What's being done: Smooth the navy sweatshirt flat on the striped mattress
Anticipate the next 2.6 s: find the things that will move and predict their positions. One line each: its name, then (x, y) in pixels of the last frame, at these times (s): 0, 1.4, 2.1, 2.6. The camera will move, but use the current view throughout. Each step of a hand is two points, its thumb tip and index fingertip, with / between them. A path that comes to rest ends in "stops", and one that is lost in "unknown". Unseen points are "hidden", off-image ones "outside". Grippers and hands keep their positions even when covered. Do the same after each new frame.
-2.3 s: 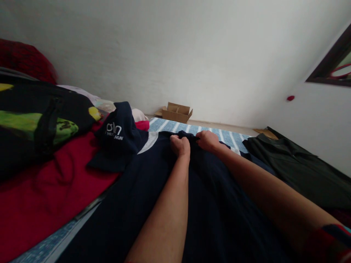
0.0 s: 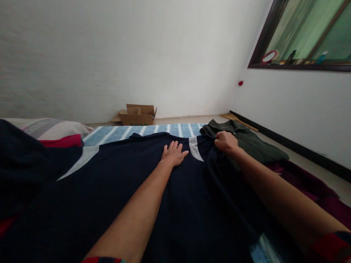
navy sweatshirt with white shoulder panels: (140, 197) (145, 227) (146, 254) (143, 253)
left hand: (188, 151)/(184, 146) (211, 176)/(203, 166) (208, 207)/(204, 191) (219, 237)/(208, 205)
right hand: (218, 141)/(217, 142) (265, 190)/(252, 189) (262, 189)/(249, 186) (259, 192)/(246, 186)

